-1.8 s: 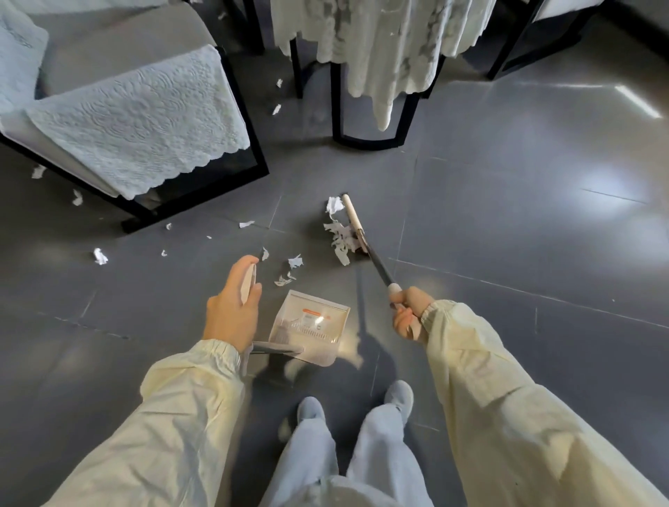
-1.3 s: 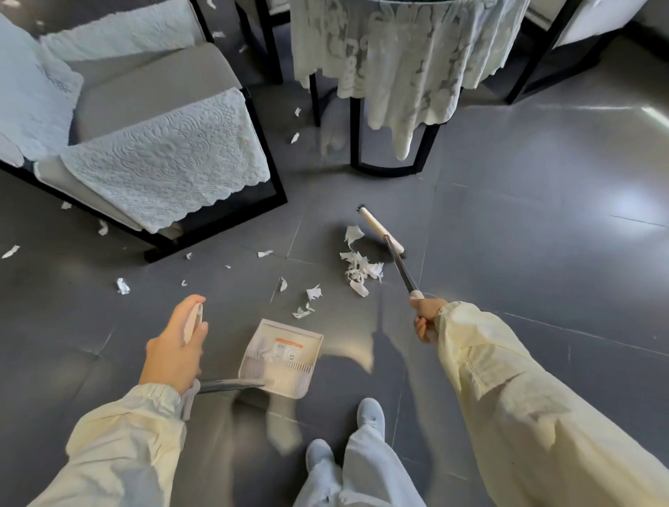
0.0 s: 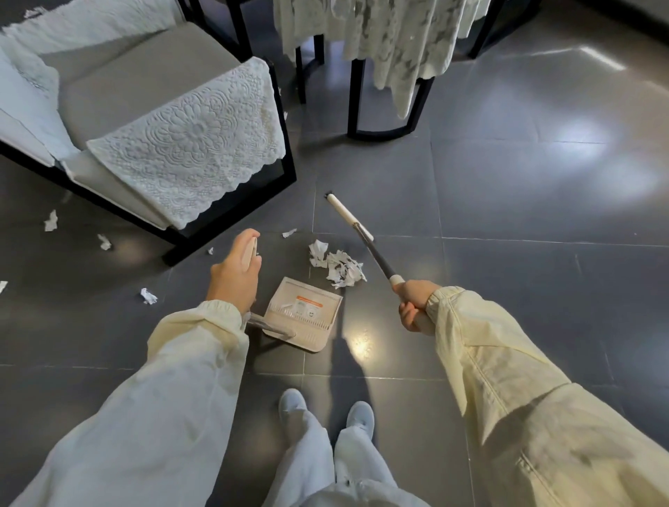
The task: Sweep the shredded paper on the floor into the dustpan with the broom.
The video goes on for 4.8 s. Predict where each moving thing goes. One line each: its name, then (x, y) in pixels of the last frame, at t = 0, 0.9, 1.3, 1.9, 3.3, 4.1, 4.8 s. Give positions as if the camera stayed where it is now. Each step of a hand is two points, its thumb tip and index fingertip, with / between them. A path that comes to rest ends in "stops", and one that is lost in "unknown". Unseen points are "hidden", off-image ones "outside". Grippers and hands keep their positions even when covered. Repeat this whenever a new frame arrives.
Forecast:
broom with beige head and metal handle: (363, 233) (236, 242) (249, 225) (215, 242) (157, 312) (293, 305) (214, 297)
beige long-handled dustpan: (302, 314) (233, 287) (194, 294) (174, 288) (155, 321) (226, 341) (176, 352)
pile of shredded white paper: (340, 267) (213, 273) (189, 272) (167, 268) hidden (219, 328) (167, 342)
left hand: (253, 255)/(260, 235) (226, 214)/(234, 195) (164, 242)/(168, 222) (147, 238)/(150, 217) (114, 263)/(118, 242) (213, 284)/(225, 264) (134, 307)/(141, 284)
right hand: (390, 288)/(400, 301) (262, 294)/(264, 301) (264, 280)/(262, 294) (247, 285)/(249, 296) (218, 386)/(219, 374) (313, 391)/(320, 382) (242, 411)/(245, 393)

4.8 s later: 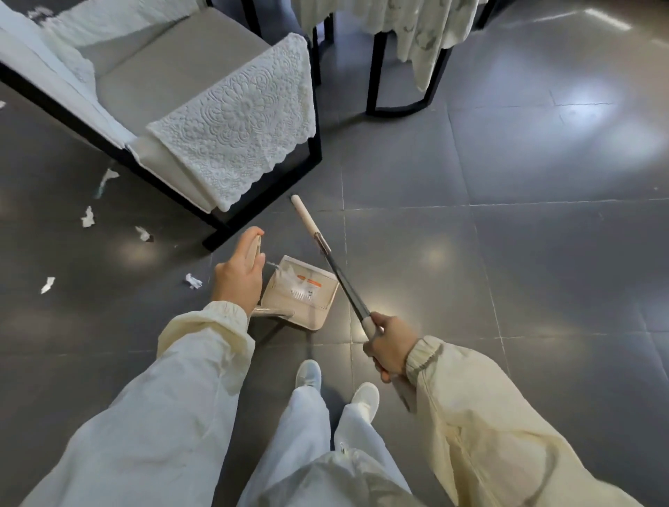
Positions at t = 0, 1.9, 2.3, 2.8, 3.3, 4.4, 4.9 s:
broom with beige head and metal handle: (322, 245) (69, 346) outside outside outside outside outside
beige long-handled dustpan: (300, 293) (23, 385) outside outside outside outside outside
pile of shredded white paper: (293, 283) (18, 374) outside outside outside outside outside
white paper scrap: (143, 233) (143, 233) (143, 233) (143, 233) (143, 233) outside hidden
white paper scrap: (47, 284) (47, 284) (47, 284) (47, 284) (47, 284) outside hidden
left hand: (259, 255)/(264, 232) outside outside outside outside outside outside
right hand: (366, 339)/(359, 328) (104, 401)/(125, 391) outside/(9, 436) outside/(10, 405) outside (29, 228)/(16, 230) outside

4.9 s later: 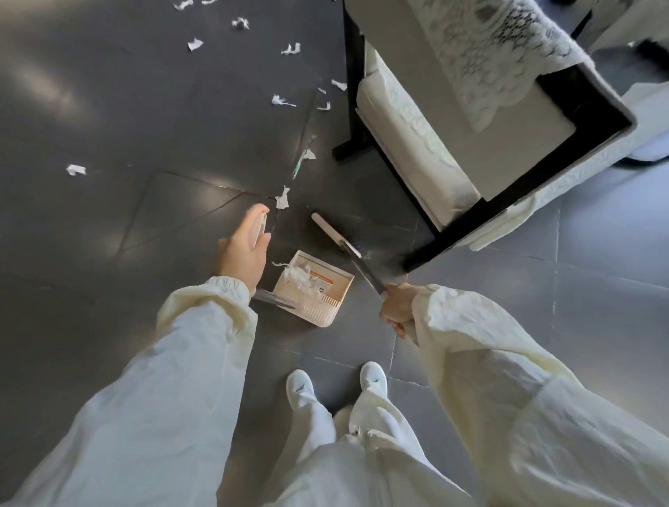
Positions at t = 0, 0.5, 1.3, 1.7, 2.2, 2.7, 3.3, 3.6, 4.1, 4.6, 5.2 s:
broom with beige head and metal handle: (350, 251) (266, 256) (222, 170) (183, 199) (110, 257) (54, 290) (237, 312) (183, 298) (105, 223) (202, 93) (205, 66)
beige long-handled dustpan: (313, 289) (270, 307) (143, 270) (105, 277) (22, 333) (57, 329) (124, 331) (128, 326) (95, 279) (129, 162) (163, 95)
pile of shredded white paper: (299, 278) (254, 289) (131, 259) (89, 264) (8, 319) (47, 314) (121, 315) (126, 311) (91, 264) (122, 149) (158, 83)
white paper scrap: (282, 198) (282, 198) (282, 198) (176, 201) (103, 259) hidden hidden hidden hidden hidden hidden
thin green and clear wrapper: (300, 162) (300, 162) (300, 162) (300, 162) (300, 162) (300, 162) (300, 162) (300, 162) (300, 162) (300, 162) (204, 77)
left hand: (265, 235)/(269, 210) (204, 259)/(206, 235) (46, 256)/(43, 231) (11, 244)/(8, 222) outside (6, 277)/(12, 258) (106, 260)/(111, 243) (114, 253)/(121, 237) (62, 212)/(67, 196) (85, 111)/(89, 93) (132, 34)/(137, 15)
right hand: (390, 313)/(381, 305) (347, 301)/(336, 296) (261, 224)/(255, 215) (214, 251)/(223, 248) (145, 321)/(132, 318) (94, 371)/(80, 369) (224, 376)/(211, 389) (170, 367)/(167, 367) (132, 300)/(153, 281) (218, 154)/(226, 154) (224, 114)/(224, 114)

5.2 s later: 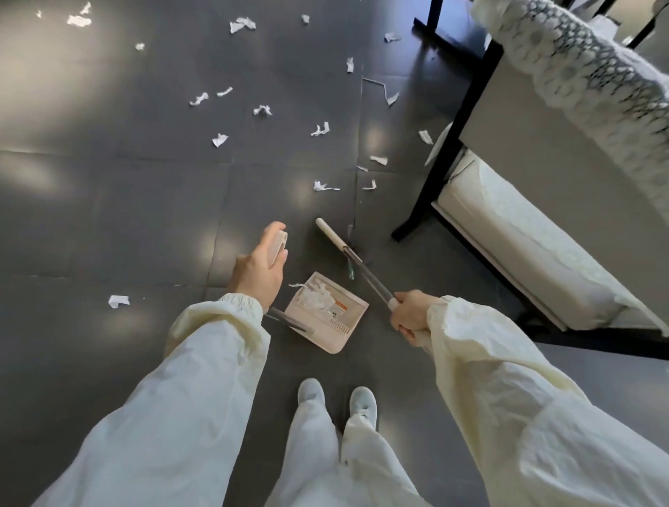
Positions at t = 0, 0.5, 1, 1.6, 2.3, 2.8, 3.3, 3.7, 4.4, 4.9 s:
broom with beige head and metal handle: (350, 254) (293, 262) (83, 280) outside outside outside (148, 224) (170, 218) (83, 229) (161, 119)
beige long-handled dustpan: (326, 313) (297, 310) (106, 337) outside outside outside (41, 289) (101, 275) (95, 246) (149, 163)
pile of shredded white paper: (317, 299) (286, 290) (88, 330) outside outside outside (32, 274) (93, 264) (122, 199) (143, 153)
thin green and clear wrapper: (351, 267) (281, 273) (204, 280) (125, 323) (131, 308) (136, 298) (225, 269) (262, 269) hidden hidden
left hand: (280, 248)/(281, 224) (226, 266)/(225, 247) (17, 339)/outside outside outside outside (4, 242)/(5, 223) (63, 227)/(65, 209) (64, 190)/(65, 177) (113, 120)/(113, 103)
right hand: (396, 317)/(382, 305) (388, 305)/(371, 288) (181, 293)/(164, 282) outside outside outside (167, 293)/(183, 284) (196, 290)/(216, 271) (120, 292)/(135, 271) (205, 187)/(208, 168)

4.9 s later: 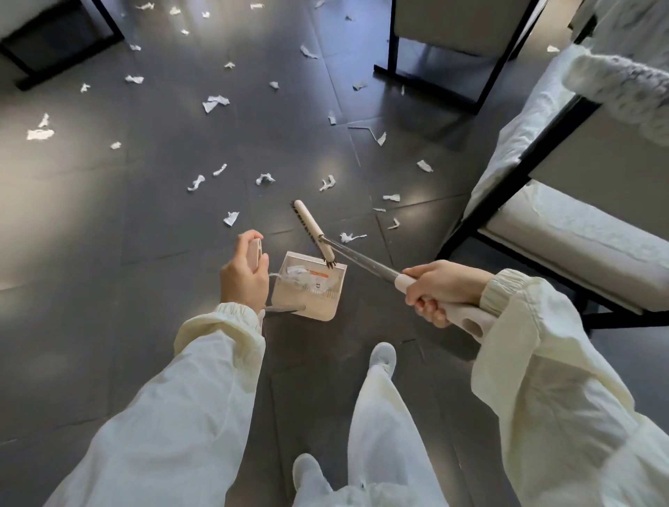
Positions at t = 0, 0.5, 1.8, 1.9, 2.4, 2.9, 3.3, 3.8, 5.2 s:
broom with beige head and metal handle: (329, 243) (398, 125) (352, 143) (356, 130) (402, 70) (433, 49) (374, 44) (330, 51) (307, 25)
beige long-handled dustpan: (309, 286) (345, 190) (346, 172) (347, 168) (368, 110) (359, 80) (331, 85) (309, 90) (313, 68)
pile of shredded white paper: (300, 278) (341, 184) (338, 161) (342, 159) (363, 103) (355, 76) (325, 81) (304, 86) (306, 65)
curled white paper scrap: (327, 183) (327, 183) (327, 183) (327, 183) (327, 183) (327, 183) (327, 183) (314, 63) hidden
bent white straw: (366, 129) (366, 129) (366, 129) (366, 129) (366, 129) (366, 129) (361, 20) (316, 32) hidden
white paper scrap: (424, 166) (424, 166) (424, 166) (424, 166) (424, 166) (430, 60) (377, 52) (322, 66) hidden
left hand: (262, 253)/(263, 237) (313, 156)/(315, 142) (318, 125)/(323, 113) (318, 125)/(324, 113) (336, 79)/(341, 65) (321, 68)/(326, 53) (286, 72)/(289, 56) (271, 66)/(272, 56) (269, 54)/(268, 43)
right hand: (408, 302)/(392, 279) (435, 163)/(427, 164) (408, 172)/(397, 172) (415, 163)/(403, 159) (437, 102)/(428, 109) (447, 78)/(448, 68) (397, 68)/(395, 63) (372, 61)/(369, 58) (368, 13)/(360, 29)

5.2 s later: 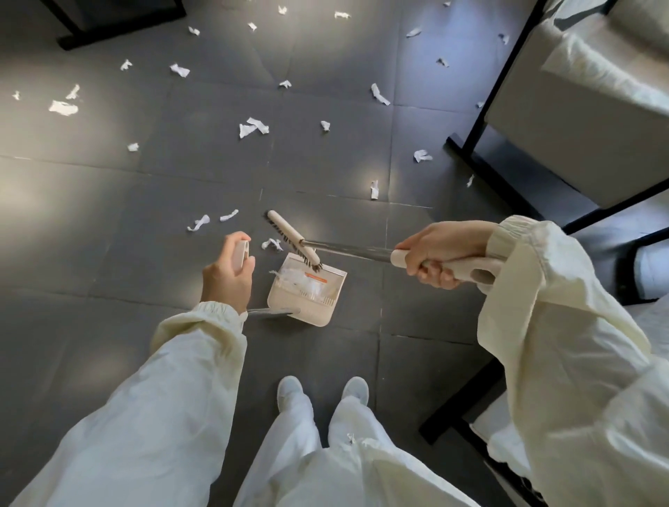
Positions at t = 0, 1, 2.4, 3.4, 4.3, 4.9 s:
broom with beige head and metal handle: (311, 244) (276, 296) (47, 349) (23, 157) outside (157, 60)
beige long-handled dustpan: (307, 290) (271, 320) (12, 408) outside outside (123, 118)
pile of shredded white paper: (299, 281) (263, 309) (1, 399) outside outside (122, 109)
bent white straw: hidden (261, 278) (27, 369) (1, 218) outside (138, 91)
curled white paper scrap: (272, 244) hidden (33, 357) hidden hidden hidden
left hand: (247, 257)/(250, 241) (204, 279)/(202, 261) outside outside outside (94, 73)/(97, 58)
right hand: (409, 270)/(393, 265) (335, 327)/(330, 333) (98, 416)/(88, 426) (79, 200)/(67, 197) outside/(31, 190) (177, 109)/(192, 118)

